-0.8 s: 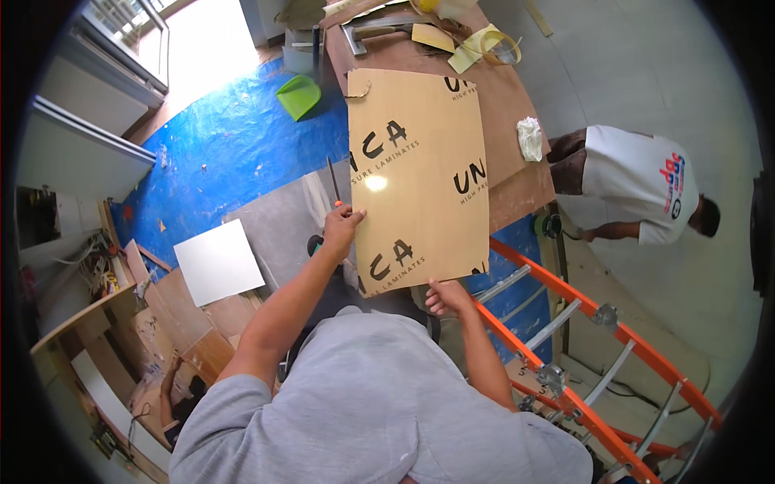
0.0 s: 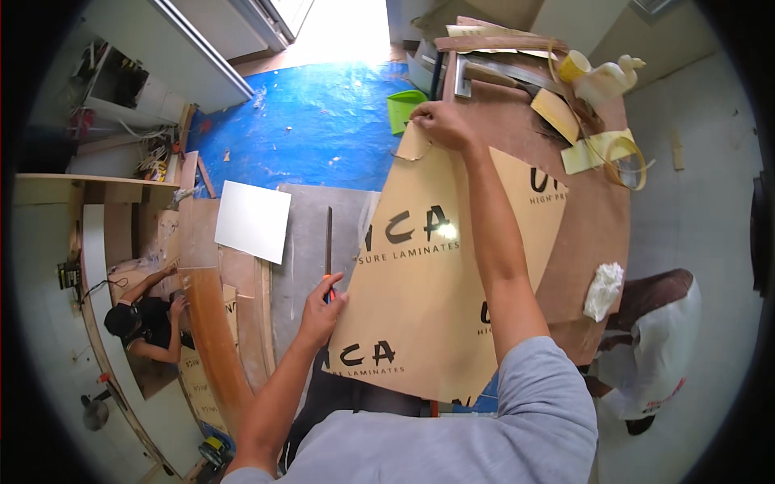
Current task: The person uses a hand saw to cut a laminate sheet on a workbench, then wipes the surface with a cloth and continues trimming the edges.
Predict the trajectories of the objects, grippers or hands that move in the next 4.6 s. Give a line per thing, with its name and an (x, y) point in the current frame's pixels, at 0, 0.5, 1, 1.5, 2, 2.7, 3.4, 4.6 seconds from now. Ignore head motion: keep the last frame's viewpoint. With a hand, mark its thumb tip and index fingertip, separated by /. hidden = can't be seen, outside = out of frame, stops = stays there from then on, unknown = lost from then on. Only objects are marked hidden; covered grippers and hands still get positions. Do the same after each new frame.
metal file with blue and orange handle: (329, 257) (370, 174) (400, 157) (403, 157) (404, 147) (409, 145) (402, 148) (416, 133)
left hand: (346, 296)/(342, 278) (369, 239)/(357, 196) (392, 211)/(385, 174) (392, 207)/(388, 169) (390, 204)/(391, 170) (389, 196)/(391, 157) (384, 193)/(385, 157) (396, 173)/(404, 135)

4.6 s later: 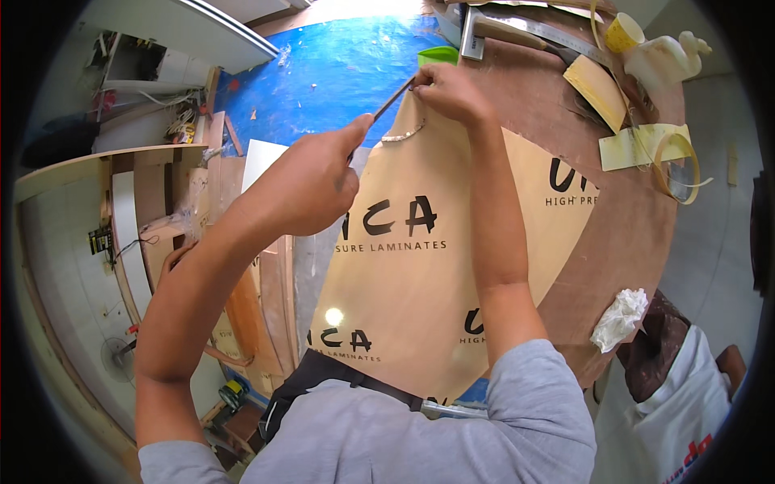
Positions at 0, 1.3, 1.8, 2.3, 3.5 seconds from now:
left hand: (349, 167)/(369, 115) (350, 186)/(366, 137) (345, 189)/(361, 140) (341, 175)/(354, 128) (350, 204)/(362, 155)
right hand: (418, 89)/(416, 87) (430, 88)/(407, 80) (419, 71)/(412, 88) (417, 61)/(405, 79) (412, 70)/(411, 92)

